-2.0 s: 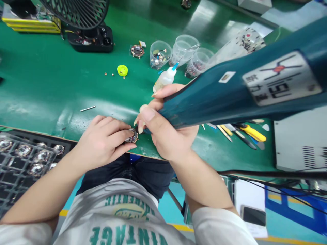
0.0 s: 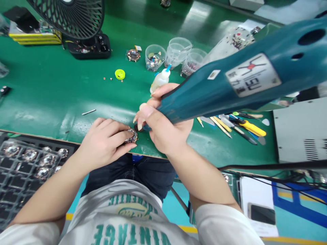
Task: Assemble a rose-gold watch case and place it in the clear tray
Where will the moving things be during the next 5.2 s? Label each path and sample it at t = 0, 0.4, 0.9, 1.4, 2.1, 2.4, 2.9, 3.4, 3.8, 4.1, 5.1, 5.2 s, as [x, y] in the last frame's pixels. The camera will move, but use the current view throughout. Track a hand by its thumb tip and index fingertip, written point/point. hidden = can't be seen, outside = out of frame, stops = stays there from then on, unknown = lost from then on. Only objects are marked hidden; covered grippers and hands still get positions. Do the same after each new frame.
rose-gold watch case: [132, 136] [130, 136] [130, 137] [130, 137] [142, 97] [162, 94] [153, 102] [151, 105] [153, 103] [155, 102] [153, 102] [153, 102]
teal electric screwdriver: [220, 87] [235, 84] [315, 99] [282, 166] [287, 167] stops
left hand: [133, 143]/[131, 136] [136, 146]/[127, 131] [116, 123]/[120, 115] [127, 145]/[126, 124] [146, 112]/[118, 74] [166, 104]/[164, 78] [154, 102]/[153, 94] [152, 105]/[150, 97] [155, 102]/[151, 96] [154, 104]/[157, 97] [152, 105]/[150, 99] [152, 105]/[150, 99]
right hand: [136, 102]/[154, 95] [151, 92]/[167, 88] [241, 84]/[255, 76] [313, 171]/[306, 149] [174, 112]/[145, 66] [186, 74]/[153, 61] [168, 95]/[144, 78] [162, 97]/[144, 82] [171, 89]/[139, 81] [177, 87]/[139, 81] [170, 90]/[142, 82] [170, 89]/[140, 81]

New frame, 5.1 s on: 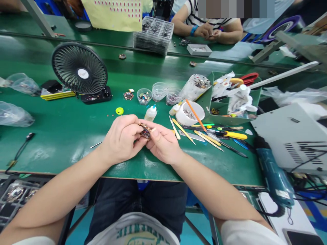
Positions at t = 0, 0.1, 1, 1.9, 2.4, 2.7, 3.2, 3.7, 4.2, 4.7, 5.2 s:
rose-gold watch case: [145, 131] [145, 131] [147, 132] [146, 138] [147, 140] [146, 137] [136, 134] [135, 164] stops
yellow pointed stick: [183, 131] [183, 131] [183, 131] [183, 131] [183, 131] [183, 131] [183, 131] [183, 131] [166, 177] [159, 172] [158, 174]
left hand: [144, 135]/[142, 132] [144, 135]/[142, 132] [150, 141]/[145, 128] [143, 137]/[138, 141] [143, 139]/[139, 142] [144, 137]/[142, 137] [135, 143]/[137, 143] [130, 169]/[133, 170] [132, 168]/[132, 169] stops
right hand: [152, 128]/[134, 122] [152, 127]/[133, 121] [156, 126]/[133, 120] [155, 137]/[134, 126] [156, 134]/[133, 127] [155, 133]/[135, 123] [167, 127]/[147, 116] [187, 136]/[187, 139] [152, 177]/[150, 172] [145, 173]/[142, 169] [145, 172]/[140, 171]

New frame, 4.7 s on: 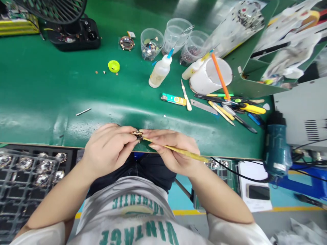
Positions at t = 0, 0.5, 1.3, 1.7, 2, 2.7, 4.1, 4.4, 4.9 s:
rose-gold watch case: [137, 135] [136, 134] [136, 136] [137, 135] [137, 134] [139, 144] [134, 168] [135, 169] [138, 170]
yellow pointed stick: [176, 150] [176, 152] [173, 149] [172, 149] [222, 131] [215, 120] stops
left hand: [135, 140]/[134, 140] [134, 140]/[132, 141] [133, 141]/[132, 144] [133, 140]/[131, 144] [135, 139]/[133, 136] [129, 153]/[131, 155] unknown
right hand: [151, 147]/[149, 144] [151, 146]/[146, 146] [150, 147]/[143, 146] [147, 145]/[142, 146] [184, 127]/[187, 120] [145, 161]/[137, 143] [147, 170]/[145, 185] [145, 171]/[147, 182] [142, 180]/[142, 160]

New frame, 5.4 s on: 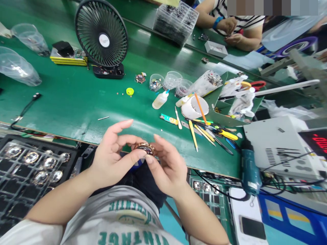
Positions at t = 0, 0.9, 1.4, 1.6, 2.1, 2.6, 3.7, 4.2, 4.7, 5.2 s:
rose-gold watch case: [145, 148] [145, 146] [144, 146] [142, 146] [133, 139] stops
teal electric screwdriver: [250, 170] [250, 170] [250, 170] [250, 170] [250, 170] [251, 167] [299, 199] [210, 182] [247, 158] [181, 98]
left hand: [143, 152]/[133, 122] [148, 143]/[145, 142] [147, 145]/[145, 144] [145, 142]/[144, 144] [129, 138]/[126, 133] [125, 133]/[130, 125] [121, 119]/[119, 119] [169, 165]/[171, 160] [121, 135]/[121, 126] [115, 126]/[119, 121]
right hand: [147, 158]/[151, 138] [144, 154]/[146, 142] [143, 156]/[145, 144] [142, 155]/[144, 143] [183, 152]/[182, 148] [248, 161]/[269, 164] [273, 193]/[325, 194] unknown

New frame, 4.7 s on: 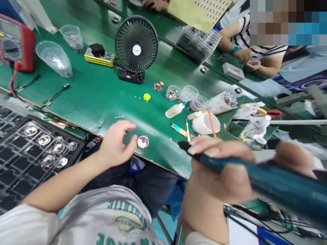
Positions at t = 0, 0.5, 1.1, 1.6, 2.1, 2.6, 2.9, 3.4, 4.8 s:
teal electric screwdriver: [266, 182] [190, 110] [186, 110] [191, 114] [192, 115] [193, 116] [192, 116] [192, 122] [192, 122]
left hand: [136, 136]/[137, 128] [130, 126]/[134, 123] [135, 130]/[137, 126] [138, 130]/[138, 129] [137, 129]/[135, 130] [138, 129]/[134, 131] [138, 129]/[134, 131] [143, 144]/[140, 139] [145, 146]/[141, 141]
right hand: [221, 155]/[262, 137] [159, 109]/[169, 107] [159, 108]/[168, 107] [163, 111]/[173, 110] [164, 113]/[172, 110] [163, 114]/[172, 110] [162, 114]/[172, 111] [161, 117]/[172, 112] [187, 119]/[159, 113]

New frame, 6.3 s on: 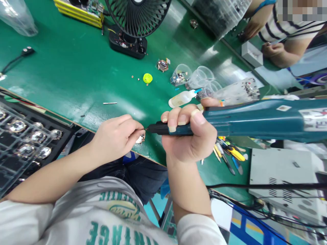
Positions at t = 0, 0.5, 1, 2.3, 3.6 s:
teal electric screwdriver: [253, 122] [248, 125] [246, 125] [252, 123] [243, 120]
left hand: [143, 130]/[140, 131] [140, 129]/[138, 132] [141, 129]/[136, 132] [142, 141]/[142, 135] [141, 141]/[138, 136]
right hand: [191, 109]/[205, 101] [192, 112]/[211, 102] [188, 111]/[204, 105] [177, 112]/[193, 105] [141, 116]/[149, 109]

